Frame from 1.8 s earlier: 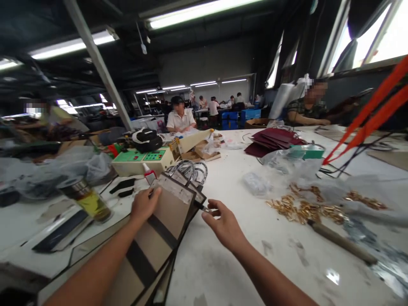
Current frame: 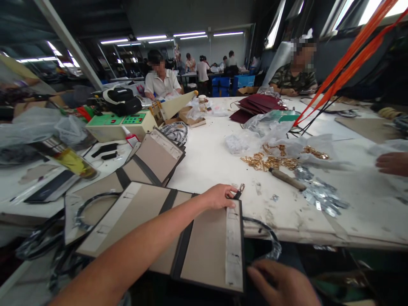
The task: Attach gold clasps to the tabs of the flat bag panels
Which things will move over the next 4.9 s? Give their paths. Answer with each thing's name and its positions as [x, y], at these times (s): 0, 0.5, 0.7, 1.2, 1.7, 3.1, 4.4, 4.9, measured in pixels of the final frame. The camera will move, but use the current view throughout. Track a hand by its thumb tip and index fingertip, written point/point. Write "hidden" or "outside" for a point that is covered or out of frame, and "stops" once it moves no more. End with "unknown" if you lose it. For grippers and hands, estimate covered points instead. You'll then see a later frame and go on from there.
beige and black bag panel with handles: [169, 234] [170, 231] [171, 228] [172, 226] [169, 226] [176, 212] [170, 229] [169, 227]
small silver backing plate: hidden hidden hidden hidden hidden [312, 195] [228, 207] [228, 205]
left hand: [235, 208]/[239, 193] [227, 212]/[233, 205] [226, 219]/[231, 206] [225, 223]/[229, 204] [224, 221]/[229, 204] [224, 217]/[228, 199] [226, 225]/[227, 202] [226, 225]/[226, 202]

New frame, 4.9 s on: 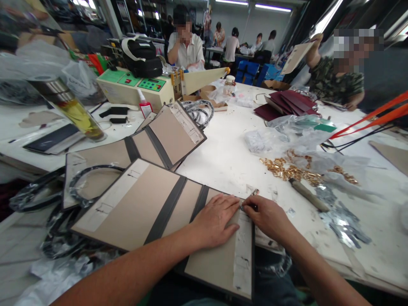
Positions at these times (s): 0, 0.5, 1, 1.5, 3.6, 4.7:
beige and black bag panel with handles: [176, 214] [175, 215] [176, 216] [177, 213] hidden [177, 223]
stick-shaped pressing tool: [309, 196] [309, 196] [305, 185] [272, 204] [281, 194] [272, 203]
right hand: [247, 206]/[245, 209] [278, 190]/[281, 186] [297, 182]/[300, 180] [286, 185]/[286, 202] [252, 183]/[256, 199] [248, 187]/[254, 207]

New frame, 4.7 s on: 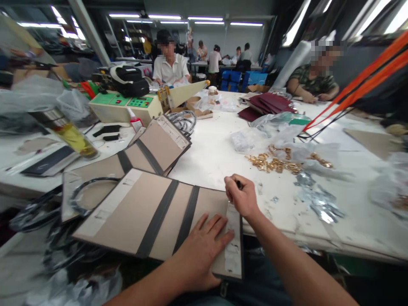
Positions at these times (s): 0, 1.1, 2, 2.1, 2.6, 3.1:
stick-shaped pressing tool: [237, 186] [291, 208] [241, 220] [241, 220] [256, 215] [250, 214]
small silver backing plate: hidden [268, 200] [231, 225] stops
right hand: [224, 178]/[231, 194] [269, 200]/[272, 203] [233, 222]/[232, 224] [232, 222]/[232, 225] [262, 188]/[265, 207] [263, 197]/[262, 213]

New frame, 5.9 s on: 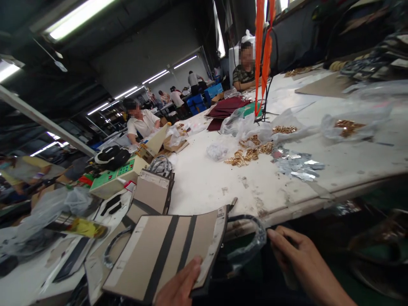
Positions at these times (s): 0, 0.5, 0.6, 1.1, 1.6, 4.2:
beige and black bag panel with handles: [173, 253] [155, 244] [152, 245] [143, 257] [143, 260] [247, 267]
stick-shaped pressing tool: [285, 265] [242, 255] [234, 253] [195, 244] [193, 233] hidden
left hand: [195, 285]/[203, 263] [125, 249]/[132, 233] [121, 252]/[131, 235] [118, 257]/[127, 240] [116, 266]/[124, 251] unknown

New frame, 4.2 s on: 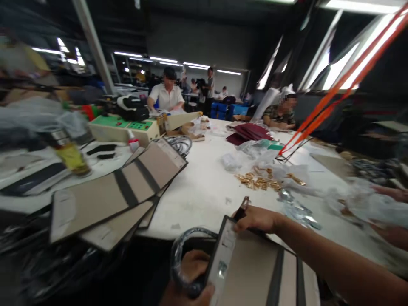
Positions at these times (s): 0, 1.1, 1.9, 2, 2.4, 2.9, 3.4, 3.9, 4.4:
beige and black bag panel with handles: [271, 276] [267, 266] [259, 265] [258, 266] [255, 264] [250, 259] [254, 266] [254, 269] [261, 277]
stick-shaped pressing tool: hidden hidden [239, 226] [238, 229] [235, 231] [238, 231] [220, 223] [215, 228] [233, 233]
small silver backing plate: [222, 269] [221, 244] [221, 241] [221, 241] [221, 241] [220, 240] [219, 242] [220, 244] [221, 246]
right hand: [235, 230]/[233, 230] [229, 215]/[237, 219] [249, 206]/[252, 223] [250, 209]/[250, 226] [246, 215]/[246, 233] [253, 212]/[253, 228] [216, 206]/[222, 225] [217, 210]/[224, 230] [233, 213]/[240, 234]

